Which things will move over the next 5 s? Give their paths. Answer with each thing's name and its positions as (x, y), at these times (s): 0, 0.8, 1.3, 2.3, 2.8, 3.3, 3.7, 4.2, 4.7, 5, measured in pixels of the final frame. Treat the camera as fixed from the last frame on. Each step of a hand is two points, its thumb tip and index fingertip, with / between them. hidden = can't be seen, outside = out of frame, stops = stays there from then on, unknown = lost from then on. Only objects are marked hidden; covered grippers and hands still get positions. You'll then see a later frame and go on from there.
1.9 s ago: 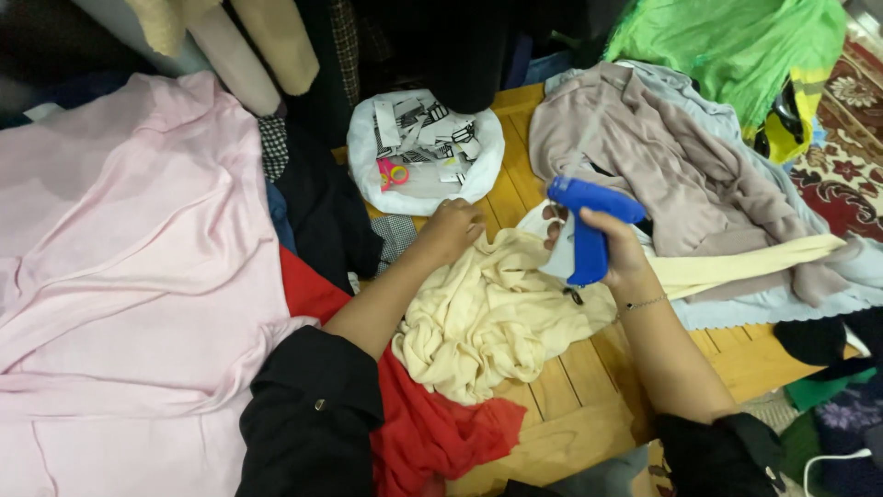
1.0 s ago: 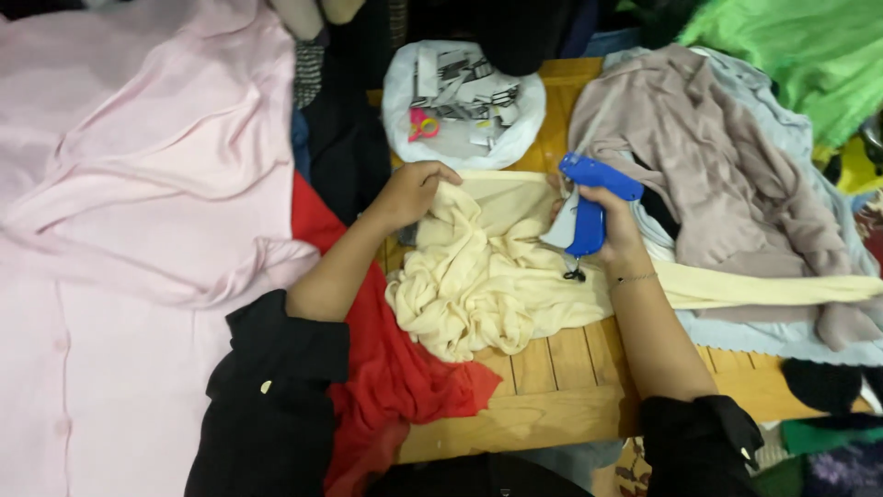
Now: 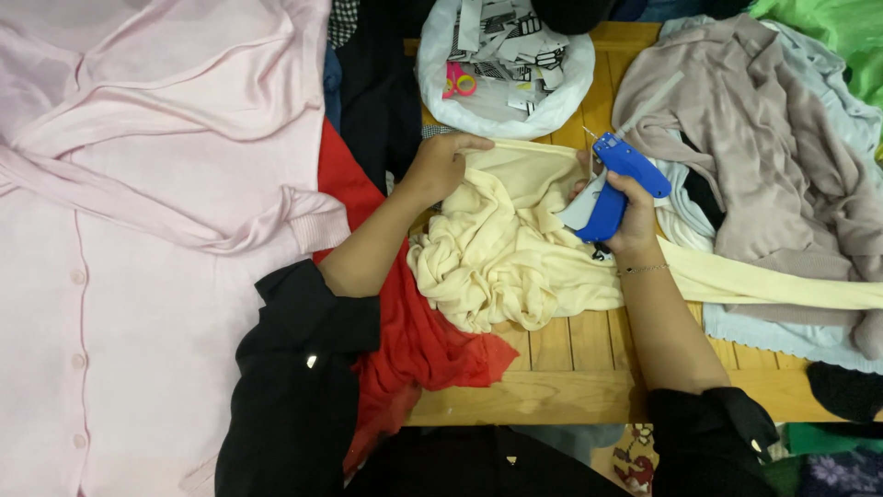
blue tagging gun: (613, 185) (607, 169) (607, 147) (539, 177) (553, 167) (552, 169) stops
cream cardigan: (508, 243) (513, 246) (515, 234) (493, 254) stops
left hand: (456, 154)/(494, 143) (490, 172)/(498, 157) (476, 147)/(494, 130) (470, 134)/(483, 120) (470, 148)/(460, 150) (465, 152)/(500, 131) (481, 157)/(474, 154) (472, 143)/(491, 136) (481, 162)/(478, 159) (474, 144)/(474, 146)
right hand: (612, 170)/(584, 148) (604, 151)/(578, 140) (599, 133)/(587, 132) (509, 166)/(513, 162) (546, 150)/(520, 150) (544, 158)/(517, 149) (542, 157)/(518, 160) (536, 159)/(514, 161) stops

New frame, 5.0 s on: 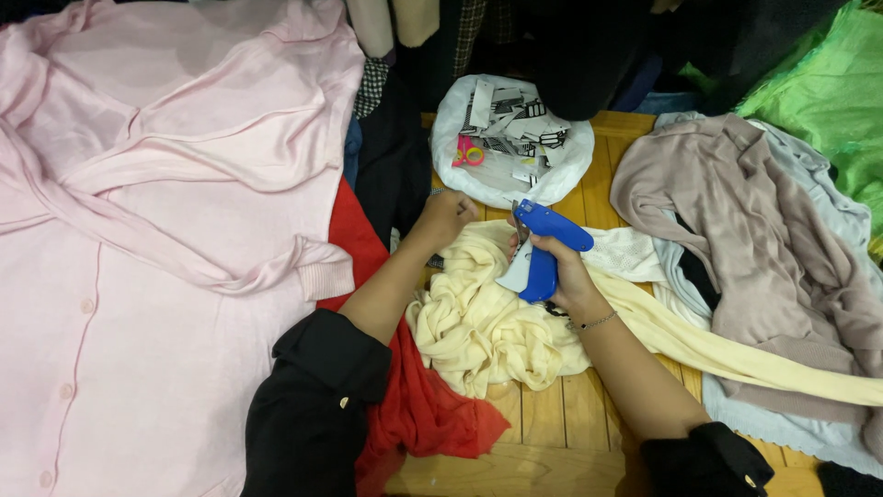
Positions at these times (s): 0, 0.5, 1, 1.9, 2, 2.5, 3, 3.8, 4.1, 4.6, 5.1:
left hand: (477, 213)/(477, 214) (474, 224)/(469, 225) (487, 208)/(494, 198) (490, 217)/(490, 190) (492, 220)/(492, 193) (489, 217)/(491, 192) (498, 218)/(505, 193) (494, 215)/(508, 187) (498, 217)/(508, 200) (496, 219)/(514, 197) (500, 218)/(516, 199)
right hand: (528, 233)/(515, 232) (526, 232)/(516, 232) (521, 234)/(515, 234) (509, 243)/(514, 233) (507, 242)/(513, 231) (512, 242)/(517, 231) (506, 244)/(514, 233) (520, 236)/(527, 230) (510, 237)/(508, 238) (521, 243)/(507, 259) (524, 246)/(517, 267)

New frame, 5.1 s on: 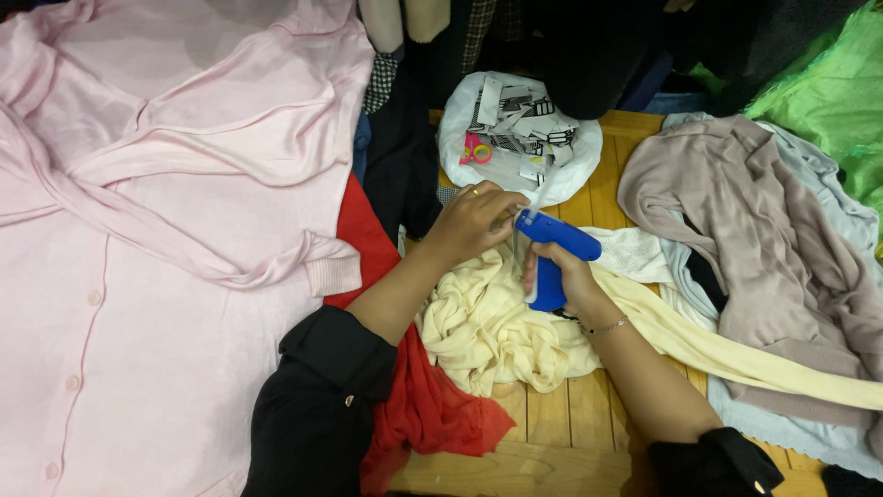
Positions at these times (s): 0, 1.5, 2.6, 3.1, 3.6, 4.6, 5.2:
left hand: (508, 217)/(526, 199) (509, 210)/(507, 208) (503, 201)/(510, 195) (527, 218)/(529, 203) (528, 233)/(527, 209) (526, 243)/(528, 210) (525, 243)/(527, 211)

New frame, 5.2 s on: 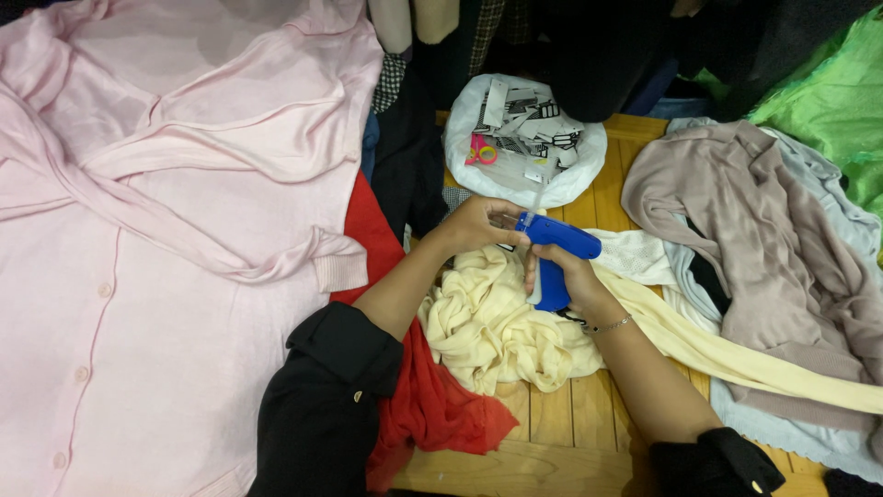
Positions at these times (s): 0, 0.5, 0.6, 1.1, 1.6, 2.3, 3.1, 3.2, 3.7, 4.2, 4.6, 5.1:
blue tagging gun: (555, 253) (555, 252) (555, 252) (554, 253) (554, 252) (557, 247) (508, 158) (514, 155) (523, 152) stops
cream cardigan: (502, 316) (502, 316) (502, 316) (502, 316) (502, 316) (502, 316) (502, 316) (502, 316) (502, 316) (532, 328) (464, 308) (204, 292)
black and white striped tag: (513, 236) (513, 236) (513, 236) (513, 236) (513, 236) (513, 236) (513, 236) (513, 236) (513, 236) (539, 251) hidden hidden
left hand: (528, 243)/(530, 211) (526, 243)/(529, 213) (526, 243)/(529, 212) (526, 244)/(529, 212) (527, 243)/(532, 210) (528, 233)/(530, 200) (480, 170)/(464, 161) (486, 174)/(475, 159) (478, 232)/(457, 216) (511, 312)/(517, 264) (484, 248)/(464, 213) (199, 210)/(191, 171)
right hand: (531, 247)/(528, 268) (525, 248)/(527, 269) (529, 249)/(523, 267) (530, 250)/(521, 268) (533, 249)/(516, 265) (538, 236)/(518, 253) (560, 235)/(522, 223) (558, 237)/(522, 225) (555, 254)/(568, 228) (536, 304)/(539, 267) (482, 248)/(482, 223) (217, 192)/(212, 165)

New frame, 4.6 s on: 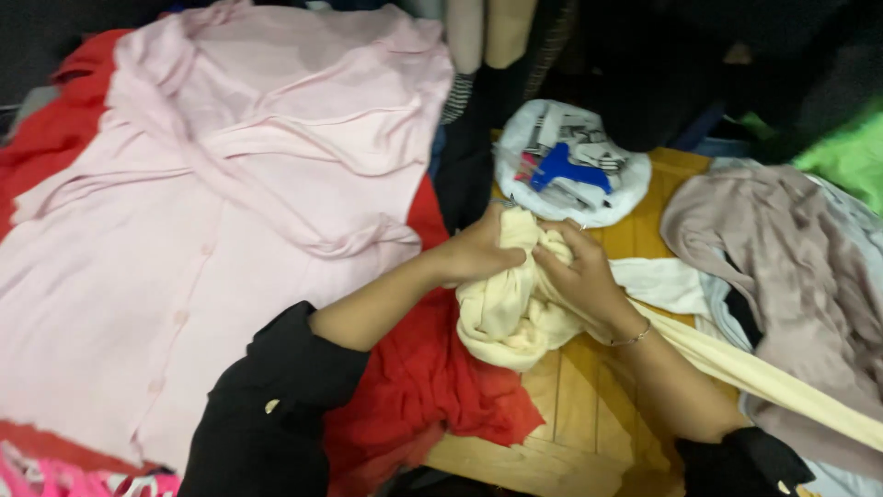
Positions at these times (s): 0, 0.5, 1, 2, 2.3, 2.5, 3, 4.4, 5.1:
cream cardigan: (515, 294) (303, 247) (282, 211) (273, 99) (331, 148) (318, 136) (334, 120) (306, 118) (289, 104)
left hand: (531, 250)/(513, 217) (302, 185)/(294, 153) (218, 113)/(180, 94) (64, 11)/outside (219, 98)/(201, 52) (162, 24)/(159, 20) (191, 46)/(187, 23) (231, 80)/(234, 70) (64, 36)/(61, 26)
right hand: (528, 250)/(531, 227) (319, 171)/(320, 148) (283, 107)/(300, 83) outside (393, 78)/(387, 42) (389, 63)/(391, 10) (393, 49)/(404, 26) (392, 42)/(402, 25) (404, 44)/(409, 27)

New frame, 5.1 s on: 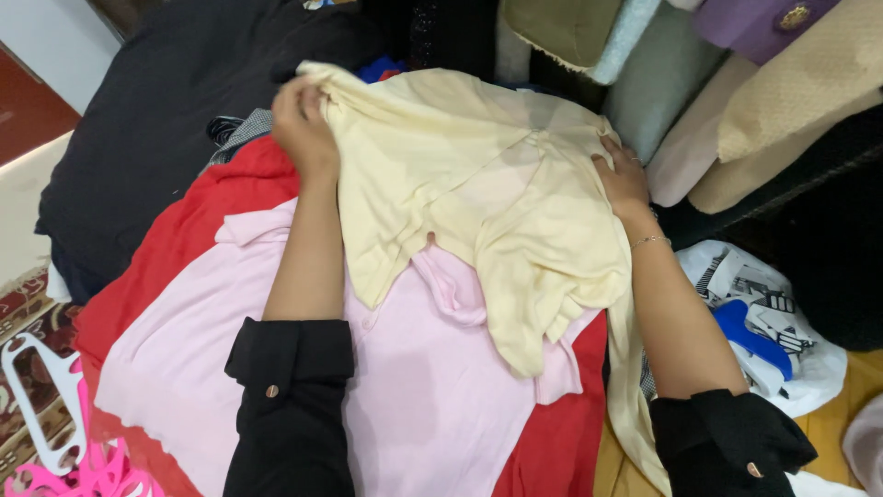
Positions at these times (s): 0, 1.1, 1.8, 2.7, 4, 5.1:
cream cardigan: (483, 200) (475, 198) (477, 198) (474, 196) (475, 189) (456, 215)
left hand: (308, 89)/(310, 81) (276, 115)/(282, 90) (272, 134)/(276, 117) (305, 161)/(271, 113) (291, 205)/(302, 186) (610, 365)/(628, 334)
right hand: (596, 155)/(602, 137) (600, 155)/(603, 137) (598, 153)/(605, 139) (604, 155)/(606, 138) (535, 288)/(529, 282) (656, 429)/(647, 420)

